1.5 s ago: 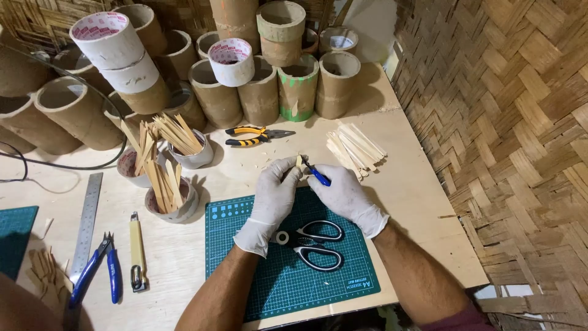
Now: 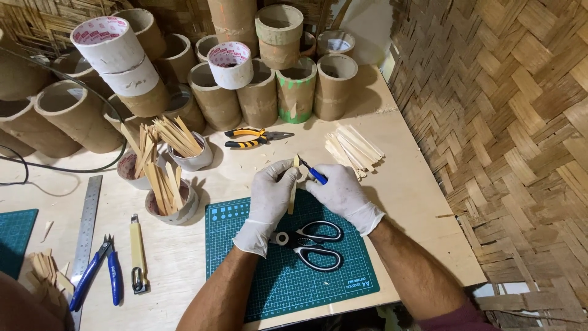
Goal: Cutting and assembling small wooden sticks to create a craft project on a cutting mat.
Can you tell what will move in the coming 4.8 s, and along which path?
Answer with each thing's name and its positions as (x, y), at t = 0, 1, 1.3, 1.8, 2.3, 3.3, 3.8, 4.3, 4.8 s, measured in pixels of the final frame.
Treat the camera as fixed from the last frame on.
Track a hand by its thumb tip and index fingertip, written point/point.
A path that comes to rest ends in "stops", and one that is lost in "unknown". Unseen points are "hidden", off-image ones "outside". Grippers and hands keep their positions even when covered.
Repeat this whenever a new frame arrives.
blue-handled flush cutters: (314, 173) (313, 172) (312, 174) (310, 175) (312, 174) (308, 175) (311, 169) (311, 196) (319, 205)
flat wooden craft stick: (293, 185) (291, 179) (295, 184) (293, 186) (293, 188) (290, 188) (289, 184) (282, 176) (233, 180)
left hand: (300, 170)/(300, 163) (298, 167)/(296, 160) (298, 167)/(298, 160) (297, 169)/(299, 161) (299, 171)/(301, 163) (299, 171)/(299, 164) (295, 168)/(296, 162) (287, 161)/(288, 152) (143, 139)/(138, 132)
right hand: (304, 184)/(308, 182) (305, 179)/(304, 173) (305, 182)/(303, 174) (302, 180)/(302, 168) (304, 183)/(303, 172) (302, 182)/(305, 182) (302, 175)/(309, 171) (299, 211)/(302, 193) (316, 168)/(321, 166)

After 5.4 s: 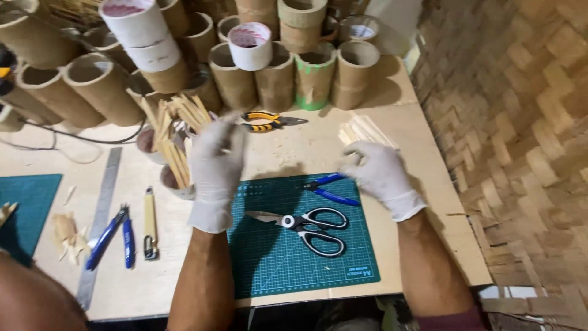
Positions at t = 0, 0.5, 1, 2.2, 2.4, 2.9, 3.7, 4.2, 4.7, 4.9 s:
black and white scissors: (306, 227) (306, 227) (306, 227) (307, 227) (308, 226) (330, 212) (328, 166) (322, 167) stops
flat wooden craft stick: hidden hidden hidden (285, 150) (287, 148) (254, 134) (289, 157) (291, 158) (297, 165) (298, 165)
left hand: (241, 128)/(244, 112) (311, 198)/(317, 180) (322, 199)/(330, 188) (285, 133)/(284, 121) (288, 133)/(287, 121) (250, 119)/(243, 109) (297, 141)/(294, 134) (297, 140)/(294, 136) (303, 142)/(298, 140) (303, 143)/(298, 141)
right hand: (340, 169)/(342, 151) (316, 229)/(321, 212) (367, 156)/(370, 152) (318, 243)/(315, 223) (319, 249)/(319, 218) (349, 231)/(340, 214) (315, 175)/(314, 173) (313, 188)/(309, 171) (308, 187)/(307, 165) (307, 186)/(306, 162)

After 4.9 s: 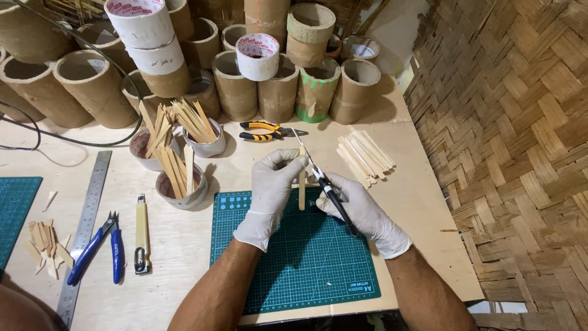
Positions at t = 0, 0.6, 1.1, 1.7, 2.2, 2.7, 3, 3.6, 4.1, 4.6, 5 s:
flat wooden craft stick: (301, 178) (302, 181) (306, 187) (307, 190) (305, 189) (292, 179) (296, 163) (302, 178) stops
left hand: (308, 156)/(302, 154) (308, 158)/(302, 156) (314, 165)/(310, 164) (314, 166)/(310, 165) (313, 165)/(309, 166) (299, 161)/(299, 159) (307, 162)/(308, 156) (310, 158)/(304, 149) (313, 159)/(305, 151) stops
right hand: (311, 200)/(310, 176) (312, 203)/(311, 179) (312, 204)/(311, 188) (313, 204)/(312, 192) (303, 200)/(306, 189) (314, 196)/(314, 184) (314, 196)/(316, 181) (313, 199)/(312, 185) stops

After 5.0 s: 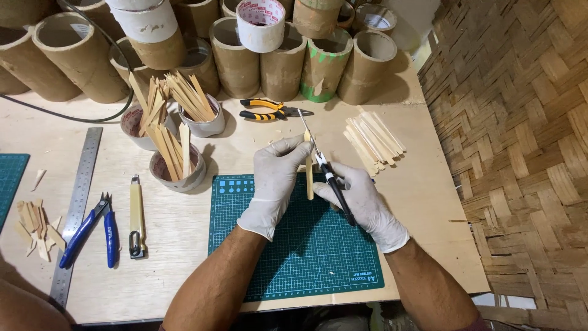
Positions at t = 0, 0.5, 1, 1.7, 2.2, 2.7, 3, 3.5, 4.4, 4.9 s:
black and white scissors: (328, 173) (331, 174) (333, 173) (330, 174) (334, 167) (336, 160) (357, 149) (406, 129) (393, 131) (397, 129)
flat wooden craft stick: (309, 165) (311, 168) (316, 173) (313, 174) (296, 158) (173, 141) hidden hidden hidden hidden
left hand: (316, 144)/(311, 138) (318, 146)/(310, 142) (326, 150)/(318, 147) (318, 150)/(314, 147) (303, 139)/(298, 133) (158, 115)/(156, 112) (161, 136)/(156, 132) (280, 128)/(283, 134) (311, 154)/(310, 151) (314, 156)/(315, 146)
right hand: (312, 189)/(314, 173) (315, 190)/(316, 176) (316, 188)/(317, 182) (316, 190)/(318, 182) (316, 180)/(319, 172) (319, 170)/(328, 154) (339, 160)/(352, 146) (399, 134)/(406, 125) (388, 135)/(398, 126) (393, 134)/(402, 124)

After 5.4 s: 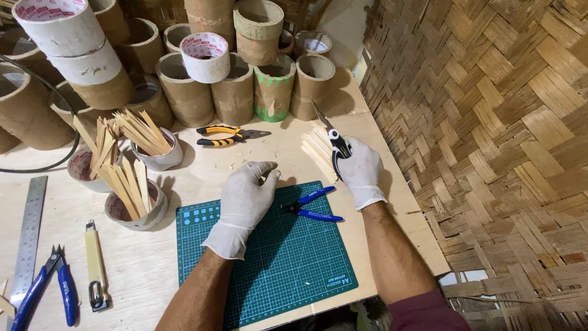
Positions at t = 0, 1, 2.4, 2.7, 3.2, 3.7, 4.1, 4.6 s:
black and white scissors: (337, 144) (343, 139) (352, 134) (314, 156) (302, 166) (292, 182) stops
flat wooden craft stick: hidden hidden (330, 133) (284, 162) (281, 175) (272, 178) (272, 182) (272, 186)
left hand: (277, 173)/(274, 166) (276, 173)/(274, 166) (276, 172)/(273, 163) (268, 156)/(265, 143) (270, 157)/(274, 150) (270, 162)/(268, 153) (273, 163)/(269, 155) (275, 166)/(272, 159)
right hand: (334, 151)/(340, 139) (339, 147)/(345, 136) (345, 144)/(350, 133) (293, 171)/(300, 166) (286, 187)/(287, 182) (281, 199)/(279, 187) (279, 201)/(281, 193) (282, 205)/(280, 193)

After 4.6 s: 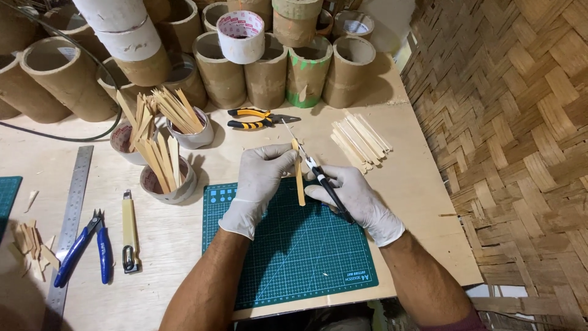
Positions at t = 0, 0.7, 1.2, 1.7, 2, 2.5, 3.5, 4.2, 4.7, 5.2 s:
black and white scissors: (318, 174) (333, 161) (319, 175) (319, 176) (318, 178) (315, 179) (315, 175) (315, 175) (317, 177) (320, 175)
flat wooden craft stick: (299, 173) (286, 168) (297, 173) (300, 176) (298, 179) (299, 183) (292, 169) (295, 172) (296, 175) (303, 177)
left hand: (303, 153)/(300, 146) (288, 147)/(288, 144) (303, 154)/(304, 148) (305, 156)/(303, 151) (301, 158)/(300, 155) (305, 163)/(302, 163) (294, 149)/(292, 146) (297, 148)/(295, 147) (302, 149)/(299, 148) (307, 154)/(303, 152)
right hand: (308, 194)/(306, 181) (318, 174)/(322, 171) (301, 190)/(304, 178) (305, 194)/(306, 185) (303, 195)/(304, 186) (299, 192)/(304, 190) (300, 189)/(302, 177) (299, 190)/(301, 179) (301, 194)/(304, 184) (304, 190)/(307, 183)

